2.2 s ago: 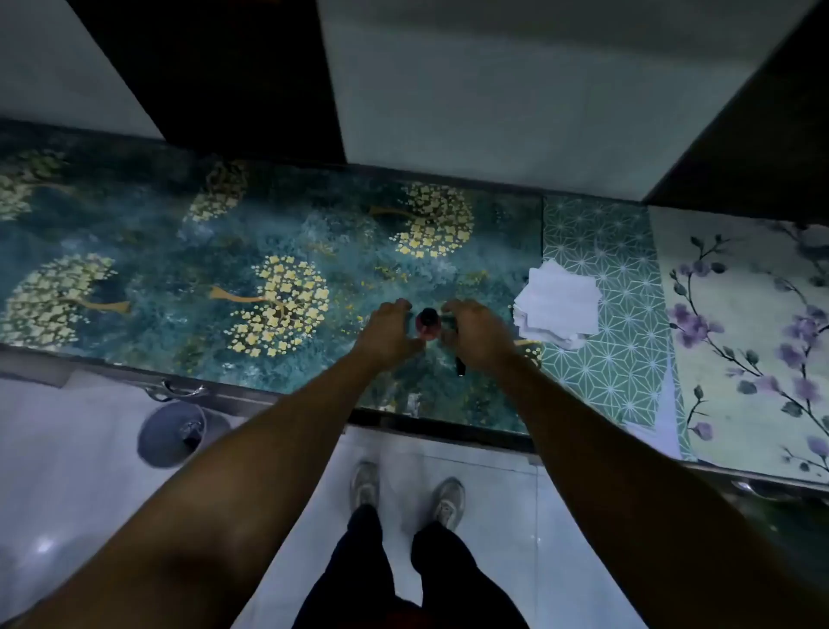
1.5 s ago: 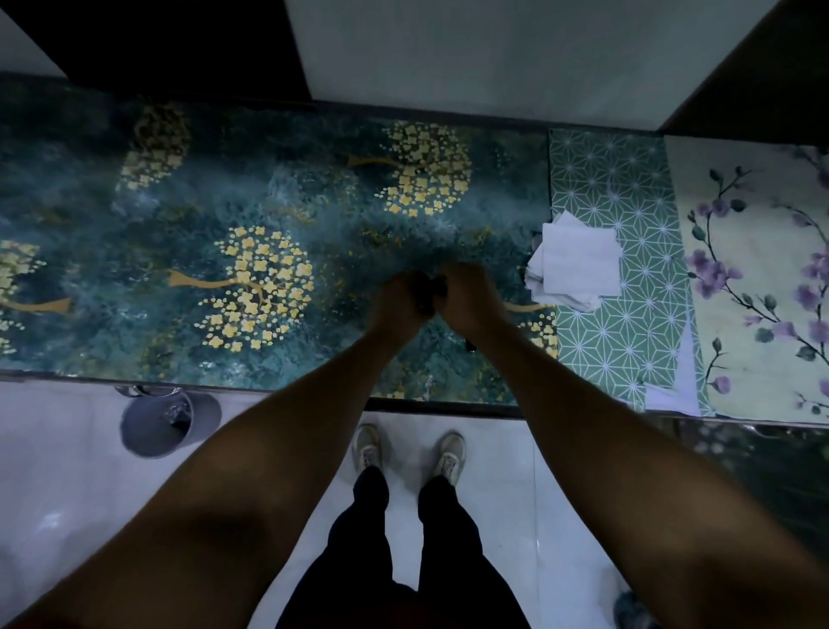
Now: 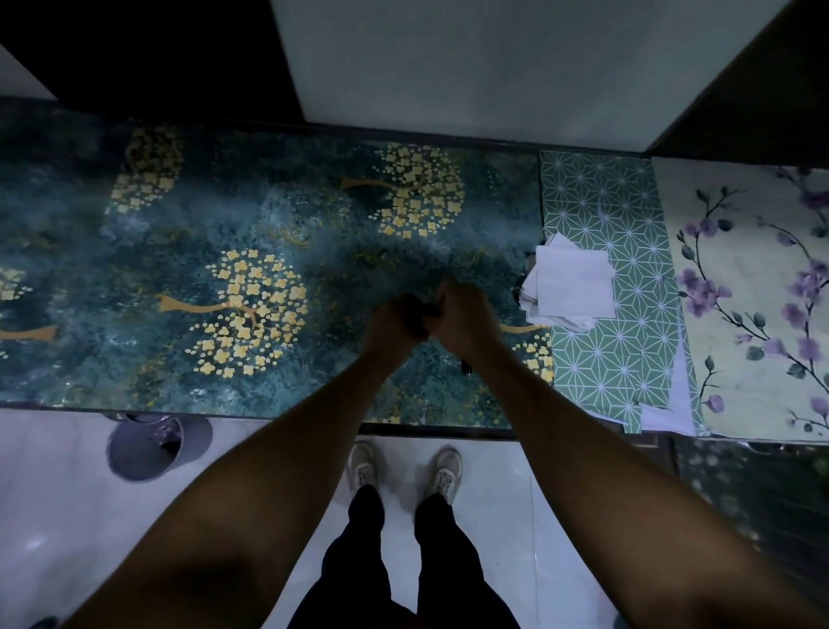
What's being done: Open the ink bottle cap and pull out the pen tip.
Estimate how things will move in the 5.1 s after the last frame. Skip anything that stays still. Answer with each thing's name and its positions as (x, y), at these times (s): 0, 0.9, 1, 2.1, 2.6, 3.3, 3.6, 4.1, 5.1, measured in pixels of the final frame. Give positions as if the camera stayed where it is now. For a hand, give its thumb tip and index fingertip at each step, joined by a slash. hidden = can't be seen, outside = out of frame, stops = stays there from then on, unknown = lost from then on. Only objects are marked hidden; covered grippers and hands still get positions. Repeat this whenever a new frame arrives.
round black bottle cap: (425, 309) (429, 316) (430, 315) (427, 312) (428, 312) (434, 306) (461, 319) (492, 344) hidden
left hand: (428, 327)/(429, 320) (423, 331)/(418, 323) (422, 329)/(419, 317) (431, 334)/(421, 317) (435, 333)/(422, 318) (428, 335)/(422, 318) (435, 337)/(424, 316) (419, 348)/(410, 315) (414, 364)/(408, 338)
right hand: (424, 317)/(439, 307) (438, 328)/(438, 314) (438, 332)/(436, 311) (431, 330)/(430, 304) (430, 332)/(431, 304) (432, 323)/(434, 302) (456, 330)/(465, 316) (490, 355)/(493, 343) (458, 344)/(466, 338)

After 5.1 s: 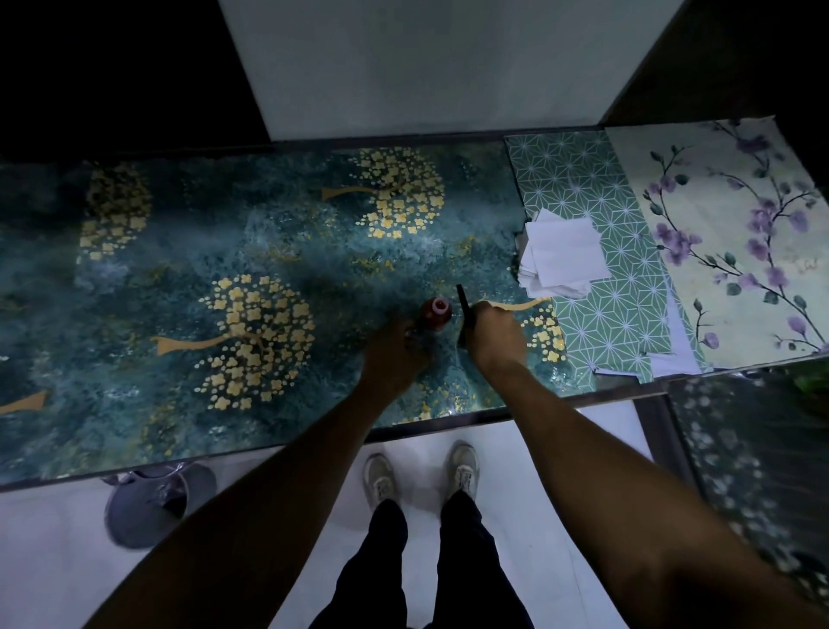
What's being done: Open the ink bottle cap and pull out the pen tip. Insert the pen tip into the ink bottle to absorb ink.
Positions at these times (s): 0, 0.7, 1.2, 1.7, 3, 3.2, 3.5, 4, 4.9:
black pen cap: hidden hidden (492, 292) (483, 278) (409, 347) stops
black pen barrel: (462, 300) (488, 313) (464, 318) (440, 361) (380, 396) (381, 400) (389, 406) (360, 390) (381, 380)
pen nib section with ink converter: hidden hidden hidden (460, 313) (386, 344) (386, 344) (397, 352) (382, 338) (407, 320)
left hand: (436, 356)/(422, 332) (470, 312)/(473, 299) (460, 326)/(460, 328) (450, 338)/(453, 324) (387, 371)/(389, 366) (390, 373)/(392, 372) (398, 378)/(395, 376) (378, 362)/(377, 361) (397, 349)/(400, 348)
right hand: (470, 330)/(476, 323) (498, 323)/(489, 319) (483, 312)/(484, 299) (479, 292)/(484, 290) (420, 348)/(417, 358) (424, 352)/(422, 359) (397, 342)/(406, 355) (378, 324)/(387, 331) (416, 316)/(417, 303)

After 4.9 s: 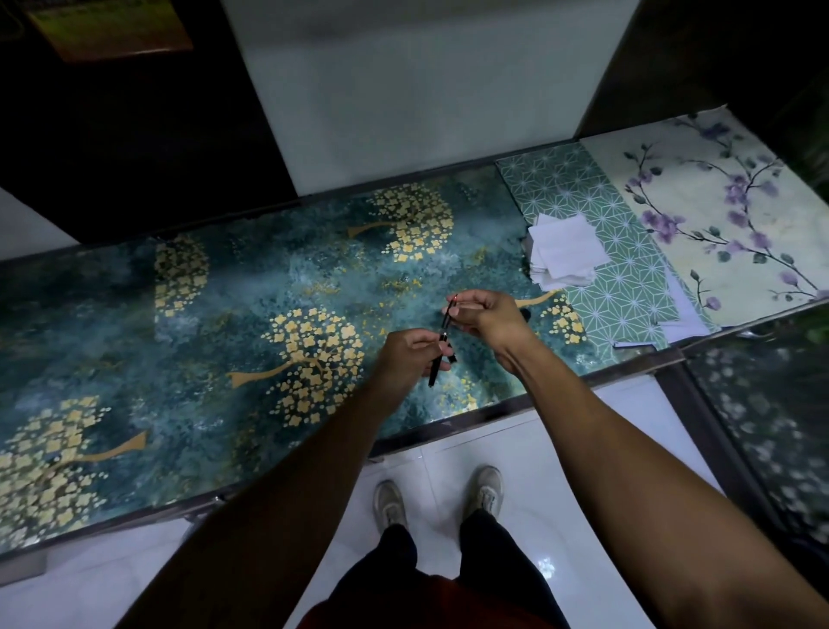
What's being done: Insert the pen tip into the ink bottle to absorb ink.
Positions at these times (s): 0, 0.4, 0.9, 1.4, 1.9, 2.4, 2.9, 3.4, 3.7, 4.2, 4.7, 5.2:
black pen barrel: (434, 372) (426, 376) (427, 380) (482, 339) (461, 330) (470, 328) (439, 370) (449, 360) stops
pen nib section with ink converter: (446, 320) (430, 343) (427, 355) (458, 345) (437, 350) (433, 355) (422, 355) (441, 335) (473, 292) (482, 291) (475, 299) (472, 301)
left hand: (442, 346)/(444, 345) (433, 351)/(435, 349) (426, 358)/(424, 355) (452, 346)/(451, 341) (434, 345)/(440, 343) (428, 360)/(433, 353) (418, 363)/(422, 357) (430, 341)/(433, 334) (468, 299)/(470, 294) (475, 302)/(485, 295) (474, 310)/(478, 296) (471, 309)/(470, 303)
right hand: (453, 315)/(451, 306) (452, 347)/(458, 344) (459, 349)/(448, 352) (466, 344)/(462, 343) (453, 332)/(460, 335) (474, 322)/(479, 326) (453, 376)/(452, 371) (460, 332)/(459, 341) (480, 292)/(479, 298) (492, 290)/(489, 292) (480, 299)/(480, 302) (481, 301)/(479, 302)

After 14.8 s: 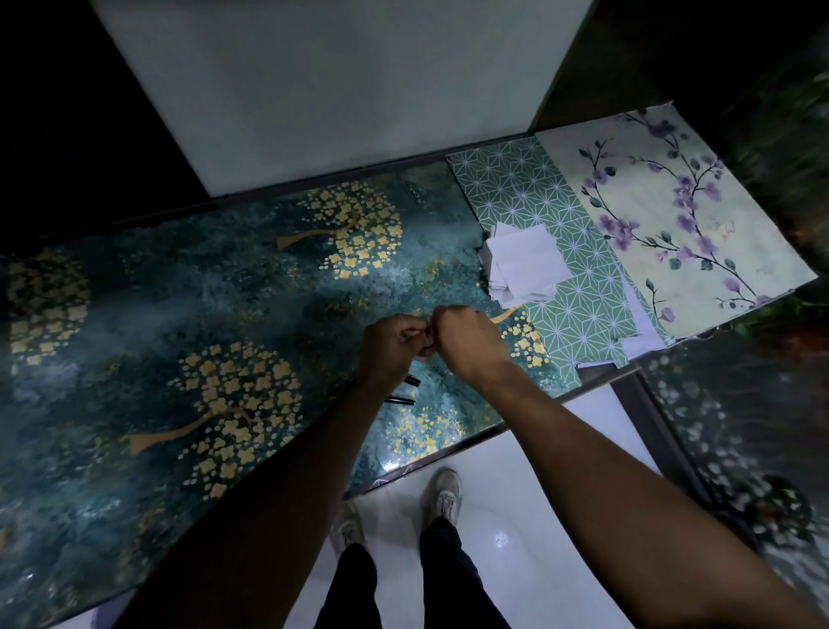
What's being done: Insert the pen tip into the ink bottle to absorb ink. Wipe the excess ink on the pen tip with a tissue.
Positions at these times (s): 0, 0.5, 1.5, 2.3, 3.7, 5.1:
pen nib section with ink converter: (429, 329) (429, 330) (433, 329) (414, 335) (434, 329) (451, 309)
white tissue sheet: (528, 261) (528, 261) (528, 261) (528, 261) (537, 259) (477, 312)
left hand: (425, 338)/(427, 326) (423, 336)/(428, 327) (430, 340)/(427, 329) (414, 345)/(418, 336) (439, 336)/(437, 343) (447, 328)/(448, 323)
right hand: (439, 338)/(441, 329) (433, 342)/(441, 333) (455, 315)/(462, 334) (454, 329)/(462, 342) (511, 302)/(516, 294) (511, 297)/(499, 290)

